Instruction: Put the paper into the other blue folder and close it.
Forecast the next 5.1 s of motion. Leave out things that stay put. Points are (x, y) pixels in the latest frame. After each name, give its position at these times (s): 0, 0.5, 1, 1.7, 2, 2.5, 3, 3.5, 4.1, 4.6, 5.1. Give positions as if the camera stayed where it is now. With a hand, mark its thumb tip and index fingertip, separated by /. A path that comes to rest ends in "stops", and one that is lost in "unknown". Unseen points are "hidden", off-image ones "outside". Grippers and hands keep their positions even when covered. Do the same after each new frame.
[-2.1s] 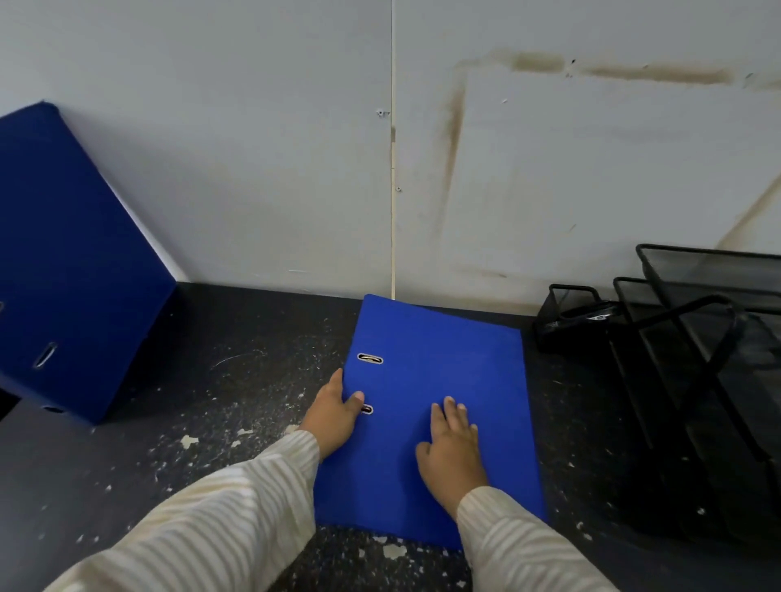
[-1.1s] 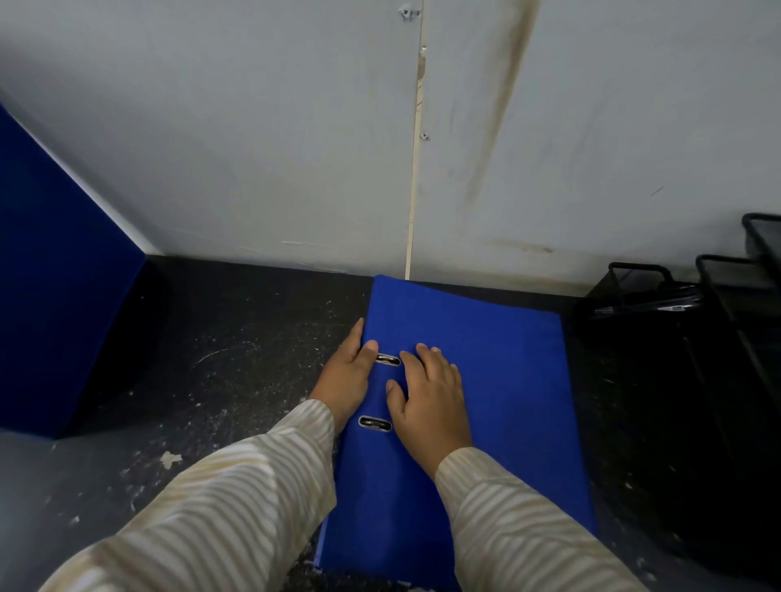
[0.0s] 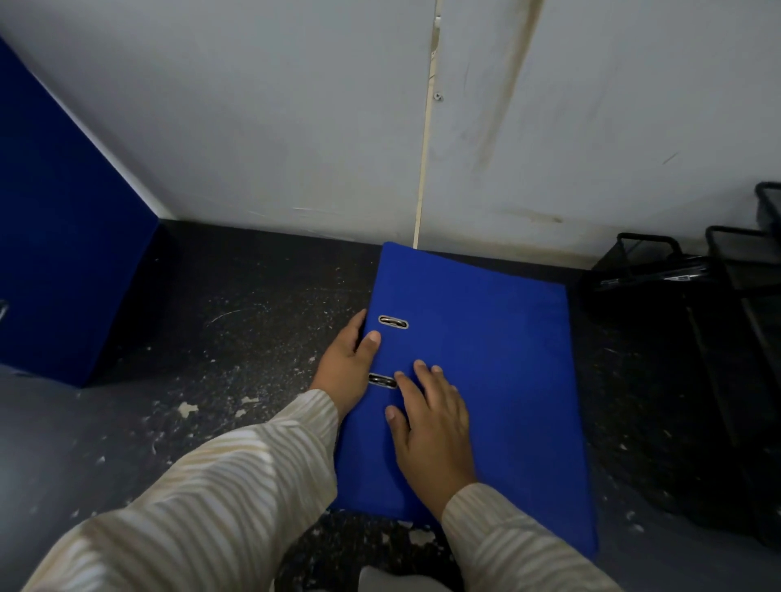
left hand: (375, 331)/(377, 310) (379, 318)/(379, 310) (385, 293)/(370, 304) (381, 289)/(369, 305) (399, 341)/(384, 320) (396, 346)/(374, 323) (396, 344)/(372, 322) (402, 331)/(372, 323) (394, 308)/(387, 312) (405, 312)/(375, 311) (402, 310)/(376, 309)
right hand: (392, 402)/(398, 367) (398, 362)/(408, 337) (397, 338)/(411, 311) (393, 386)/(411, 348) (392, 387)/(410, 349) (399, 391)/(412, 348) (400, 391)/(413, 349) (401, 389)/(410, 350) (404, 339)/(408, 311) stops

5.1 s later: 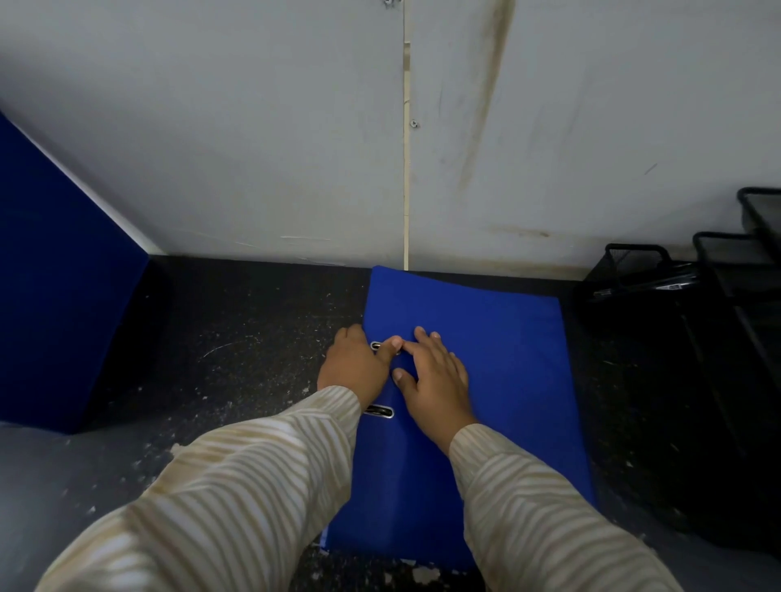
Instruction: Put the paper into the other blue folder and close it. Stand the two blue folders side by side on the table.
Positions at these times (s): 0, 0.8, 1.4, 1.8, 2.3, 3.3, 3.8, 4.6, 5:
blue binder with white spine label: (461, 413) (465, 412) (465, 413) (465, 412) (464, 412) (463, 418) (474, 441) (462, 575) outside
left hand: (394, 335)/(368, 334) (397, 399)/(357, 374) (401, 399)/(356, 390) (386, 394)/(359, 389) (398, 339)/(360, 344) (373, 344)/(387, 372) (376, 389)/(378, 395) outside/(342, 502) outside
right hand: (396, 365)/(399, 333) (406, 425)/(413, 379) (404, 424)/(411, 379) (402, 424)/(411, 379) (403, 425)/(413, 377) (415, 417)/(455, 381) (375, 451)/(437, 393) outside/(444, 533) outside

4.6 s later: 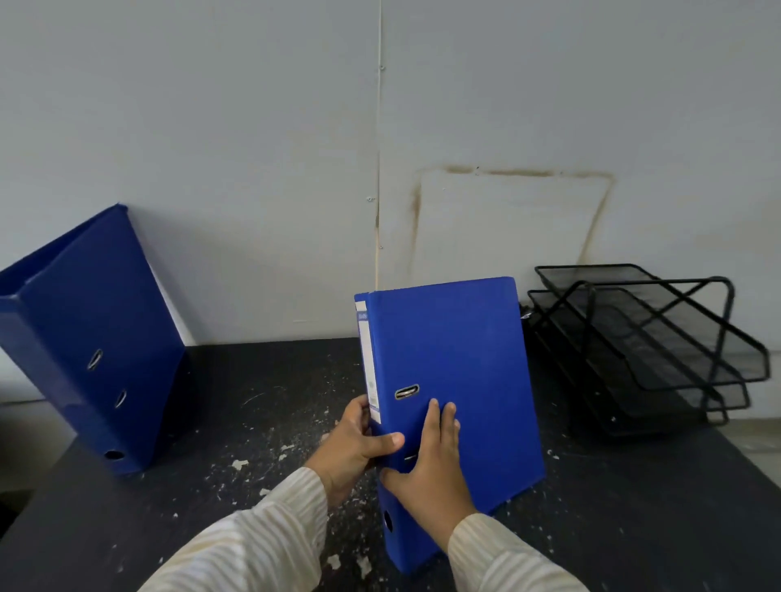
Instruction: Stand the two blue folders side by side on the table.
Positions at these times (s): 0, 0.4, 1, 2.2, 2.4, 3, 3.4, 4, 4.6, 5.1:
blue binder with white spine label: (449, 403) (465, 425) (482, 457) (248, 407) (196, 396) (159, 353) (151, 349) (100, 342) (75, 333) (59, 331)
blue binder with plain spine: (100, 339) (100, 339) (100, 339) (100, 339) (100, 339) (100, 339) (100, 339) (122, 350) (136, 352) (136, 351)
left hand: (405, 443)/(388, 399) (418, 512)/(403, 436) (439, 542)/(437, 462) (249, 498)/(243, 446) (201, 486)/(196, 434) (175, 405)/(157, 382) (160, 387)/(138, 351) (6, 300)/outside (9, 318)/outside (8, 317)/outside
right hand: (380, 458)/(438, 395) (391, 495)/(473, 436) (406, 554)/(493, 466) (237, 480)/(251, 417) (178, 474)/(195, 414) (148, 415)/(160, 362) (141, 399)/(155, 313) (119, 352)/(92, 332) (86, 326)/(65, 312) (66, 323)/(50, 312)

